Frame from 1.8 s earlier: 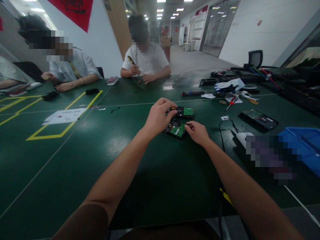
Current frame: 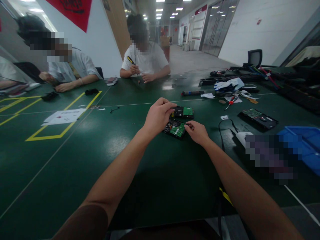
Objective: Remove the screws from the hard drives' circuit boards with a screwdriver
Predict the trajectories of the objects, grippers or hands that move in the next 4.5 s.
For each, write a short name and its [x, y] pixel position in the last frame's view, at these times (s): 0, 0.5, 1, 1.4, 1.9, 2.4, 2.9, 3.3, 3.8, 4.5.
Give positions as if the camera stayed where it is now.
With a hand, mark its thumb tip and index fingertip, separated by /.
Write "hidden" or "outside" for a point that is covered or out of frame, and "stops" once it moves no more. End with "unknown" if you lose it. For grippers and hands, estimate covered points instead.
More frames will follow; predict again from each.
left hand: [172, 108]/[177, 106] [173, 110]/[179, 106] [176, 114]/[179, 109] [175, 113]/[180, 107] [179, 114]/[176, 112] [177, 113]/[180, 107] [173, 111]/[179, 106] [175, 112]/[182, 106] [178, 112]/[179, 109] [173, 110]/[178, 105]

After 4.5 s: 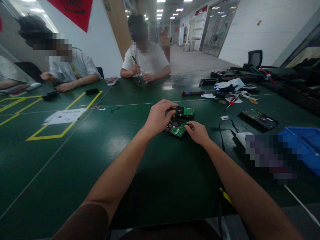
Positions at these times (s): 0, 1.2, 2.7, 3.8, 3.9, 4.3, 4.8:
left hand: [173, 111]/[179, 106] [176, 110]/[176, 108] [173, 109]/[173, 107] [175, 111]/[174, 107] [174, 110]/[174, 107] [175, 110]/[172, 108] [172, 109]/[175, 104]

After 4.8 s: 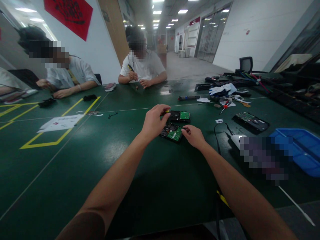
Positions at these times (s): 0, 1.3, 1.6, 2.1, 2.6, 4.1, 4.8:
left hand: [168, 114]/[171, 109] [174, 118]/[172, 113] [173, 116]/[168, 114] [170, 114]/[171, 111] stops

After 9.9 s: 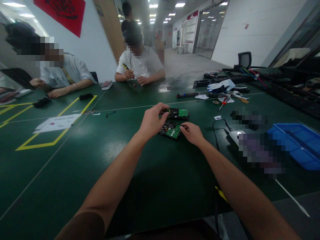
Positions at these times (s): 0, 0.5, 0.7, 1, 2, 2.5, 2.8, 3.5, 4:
yellow and black screwdriver: [165, 112] [166, 113] [166, 112] [164, 111] [112, 145] [110, 145] [111, 146] [141, 145] [143, 148]
left hand: [166, 114]/[169, 109] [172, 116]/[168, 112] [171, 116]/[169, 111] [170, 113]/[168, 109] [131, 129]/[132, 126] [129, 128]/[130, 128] [129, 128]/[128, 129] [165, 139]/[164, 138] [167, 139]/[167, 139]
right hand: [181, 128]/[181, 125] [181, 127]/[181, 125] [181, 127]/[181, 125] [181, 126]/[181, 126] [181, 125]/[183, 130] [181, 125]/[185, 133] [181, 125]/[185, 133] [172, 133]/[172, 134] [171, 139]/[169, 138]

